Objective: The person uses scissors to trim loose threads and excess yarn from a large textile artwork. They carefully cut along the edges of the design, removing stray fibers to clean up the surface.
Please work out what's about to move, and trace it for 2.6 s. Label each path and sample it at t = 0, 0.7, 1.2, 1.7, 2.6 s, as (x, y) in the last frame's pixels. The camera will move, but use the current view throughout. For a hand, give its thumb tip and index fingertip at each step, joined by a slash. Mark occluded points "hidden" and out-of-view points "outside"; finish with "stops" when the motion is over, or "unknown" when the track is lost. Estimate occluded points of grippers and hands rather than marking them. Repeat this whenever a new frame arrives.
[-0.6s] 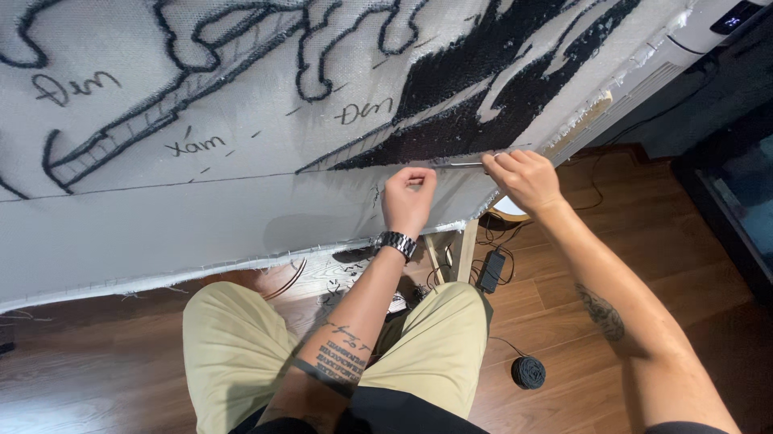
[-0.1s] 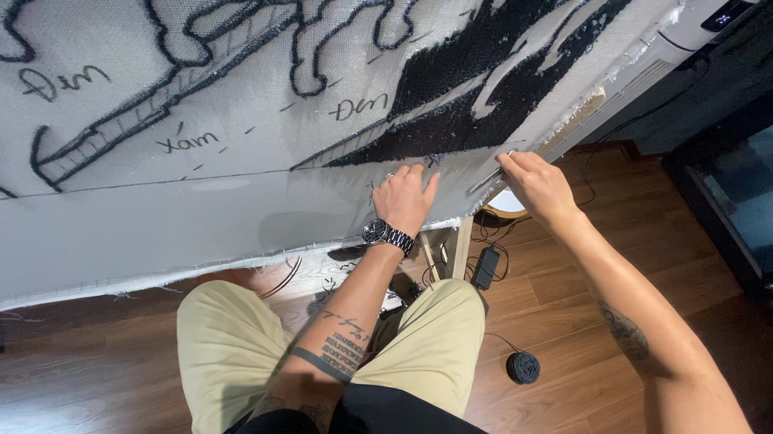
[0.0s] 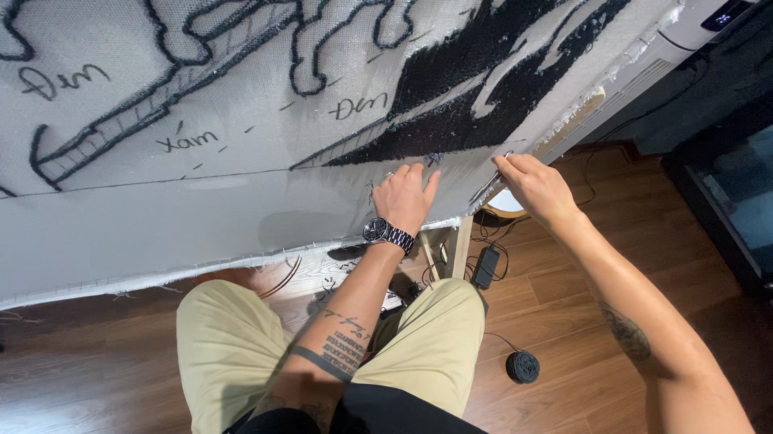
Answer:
small metal scissors: (487, 184) (477, 171) (470, 163) (467, 162) (483, 159)
left hand: (437, 174)/(420, 174) (431, 162)/(419, 166) (425, 162)/(423, 161) (429, 164)/(426, 166) (436, 159)/(425, 160)
right hand: (504, 175)/(500, 162) (483, 187)/(494, 169) (485, 176)/(495, 159) (487, 170)/(493, 161) (503, 168)/(508, 155)

